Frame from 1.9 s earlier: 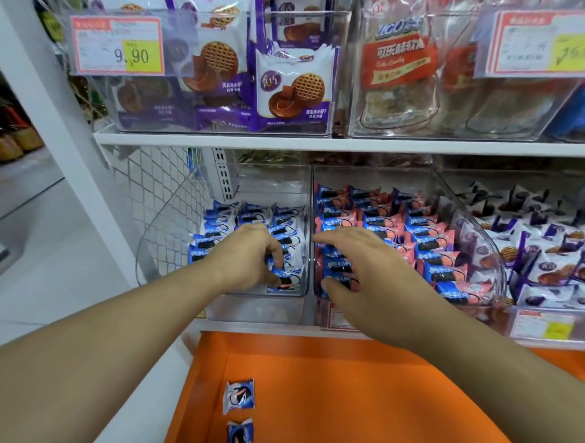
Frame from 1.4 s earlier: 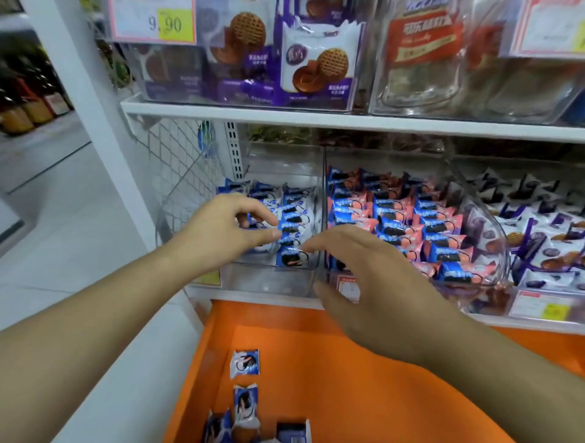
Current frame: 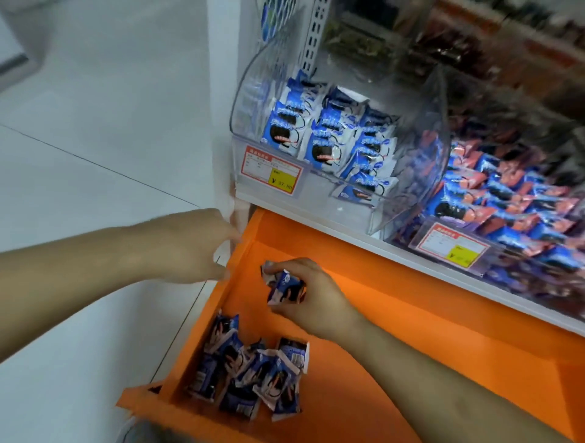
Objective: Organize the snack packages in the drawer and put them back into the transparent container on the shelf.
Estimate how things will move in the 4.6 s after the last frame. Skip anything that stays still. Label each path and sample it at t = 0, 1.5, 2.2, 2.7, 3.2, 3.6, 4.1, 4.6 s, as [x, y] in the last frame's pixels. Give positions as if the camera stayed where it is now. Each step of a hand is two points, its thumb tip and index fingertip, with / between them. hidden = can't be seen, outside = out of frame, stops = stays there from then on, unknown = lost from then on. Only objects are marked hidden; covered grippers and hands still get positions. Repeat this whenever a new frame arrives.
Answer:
blue and white cookie packet: [277, 281] [337, 142] [252, 130] [273, 120] [270, 133] [279, 140] stops
blue and white cookie packet: [291, 289] [537, 166] [317, 148] hidden hidden hidden hidden hidden
left hand: [243, 268]/[245, 250] [339, 168]/[337, 110] [259, 145]/[248, 112] [261, 135]/[251, 89] [245, 169]/[259, 110] [243, 177]/[263, 140] [222, 301]/[235, 235] [237, 287]/[233, 237]
right hand: [274, 311]/[267, 269] [472, 204]/[500, 153] [332, 166]/[329, 153] [294, 127]/[295, 100] [283, 140]/[278, 133] [290, 128]/[293, 96] [280, 390]/[278, 328] [286, 375]/[284, 343]

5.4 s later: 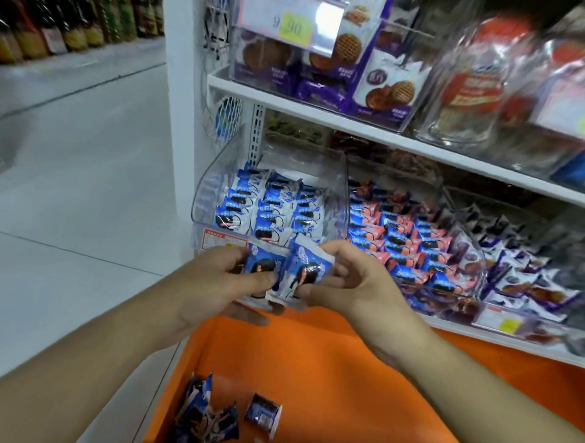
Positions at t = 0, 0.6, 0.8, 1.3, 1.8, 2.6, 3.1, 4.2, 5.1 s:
blue and white cookie packet: [263, 268] [194, 232] [184, 231] [191, 232] [209, 208] [224, 218] [222, 218] hidden hidden
blue and white cookie packet: [304, 269] [245, 202] [230, 220] [238, 218] hidden hidden hidden hidden hidden
blue and white cookie packet: hidden hidden hidden hidden hidden hidden hidden outside [288, 309]
left hand: [278, 282]/[281, 268] [200, 237]/[207, 225] [189, 234]/[191, 222] [196, 230]/[197, 218] [200, 207]/[206, 200] [197, 232]/[203, 201] [196, 233]/[204, 202] [176, 399]/[204, 317] [283, 316]/[288, 293]
right hand: [296, 293]/[311, 258] [258, 210]/[258, 193] [234, 223]/[233, 210] [230, 230]/[228, 214] [230, 219]/[233, 203] [234, 229]/[225, 215] [229, 222]/[226, 211] outside/[243, 440] [308, 326]/[304, 272]

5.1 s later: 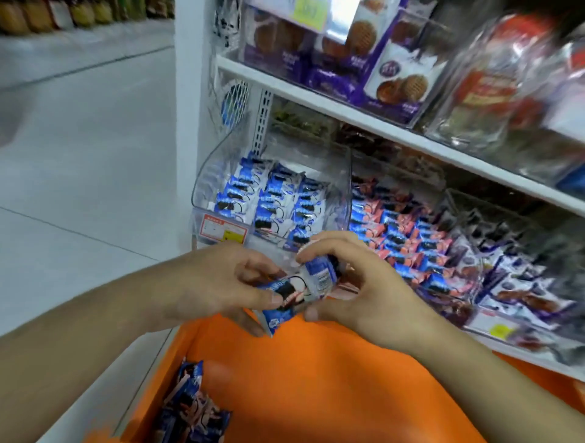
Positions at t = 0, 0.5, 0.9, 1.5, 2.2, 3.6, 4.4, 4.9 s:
blue and white cookie packet: [283, 300] [296, 269] [293, 255] [277, 217] [274, 226] hidden hidden hidden
blue and white cookie packet: [319, 276] [371, 248] [378, 240] [375, 230] [347, 227] hidden hidden hidden
blue and white cookie packet: hidden hidden hidden hidden hidden hidden [205, 367] [253, 299]
blue and white cookie packet: hidden hidden hidden hidden hidden hidden [217, 353] [261, 328]
left hand: [278, 306]/[285, 283] [296, 275]/[300, 247] [291, 262]/[295, 235] [275, 215]/[283, 208] [263, 208]/[271, 201] [191, 309]/[207, 289] unknown
right hand: [303, 317]/[302, 263] [378, 252]/[352, 222] [380, 252]/[368, 231] [376, 232]/[375, 216] [355, 231]/[356, 213] [217, 317]/[208, 308] [206, 386]/[205, 354] [246, 327]/[255, 288]

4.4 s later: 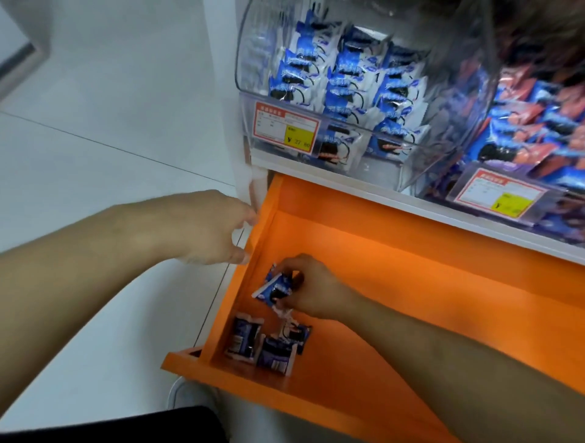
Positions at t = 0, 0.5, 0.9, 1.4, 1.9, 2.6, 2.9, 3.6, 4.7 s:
blue and white cookie packet: [274, 289] [339, 222] [406, 148] [379, 96] [459, 87] [490, 100] [464, 143] [433, 96] [411, 136]
blue and white cookie packet: [285, 276] [352, 262] [474, 144] [543, 103] [548, 102] [544, 93] [490, 120] [440, 85] [416, 132]
right hand: [277, 306]/[272, 276] [332, 261]/[340, 207] [490, 172]/[497, 152] [566, 112]/outside [539, 121]/[574, 64] outside [507, 135]/[519, 101] [545, 81]/[539, 29] [521, 86]/[513, 47]

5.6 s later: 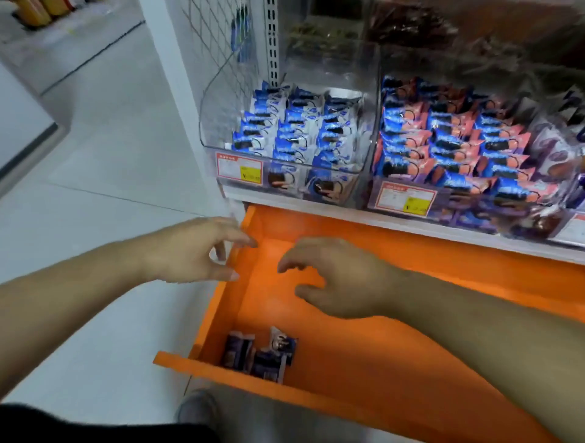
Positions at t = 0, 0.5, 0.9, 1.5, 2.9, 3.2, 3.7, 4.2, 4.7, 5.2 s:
blue and white cookie packet: [282, 344] [271, 345] [269, 356] [366, 212] [396, 150] [414, 140] [388, 138] [396, 142] [317, 164] [264, 60]
blue and white cookie packet: [268, 365] [268, 365] [265, 366] [316, 243] [332, 164] [318, 136] [323, 142] [325, 141] [278, 135] [206, 125]
right hand: [297, 287]/[280, 268] [268, 366]/[272, 325] [265, 370]/[270, 360] [334, 238]/[339, 214] [386, 185]/[397, 121] [399, 176]/[417, 129] [403, 160]/[406, 116] [397, 155]/[411, 151] [323, 175]/[324, 152] [268, 66]/[265, 52]

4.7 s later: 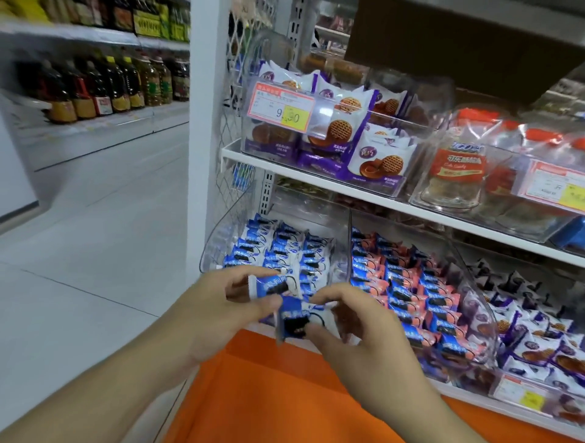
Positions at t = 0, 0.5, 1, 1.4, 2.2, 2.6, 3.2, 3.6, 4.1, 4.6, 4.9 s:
blue and white cookie packet: [305, 322] [265, 208] [262, 207] [262, 214] stops
blue and white cookie packet: [275, 289] [218, 267] [235, 277] [234, 272] [292, 218] [293, 220] [287, 221] stops
blue and white cookie packet: outside outside outside outside outside outside outside outside outside outside [248, 389]
left hand: [281, 305]/[279, 274] [216, 268]/[209, 250] [228, 274]/[221, 246] [224, 268]/[214, 249] unknown
right hand: [308, 328]/[311, 311] [265, 210]/[265, 202] [266, 207]/[268, 199] [270, 213]/[265, 198] [292, 217]/[292, 209] [292, 221]/[289, 212] [278, 225]/[281, 209] [230, 393]/[219, 386] outside outside/[232, 437] [258, 384]/[262, 377]

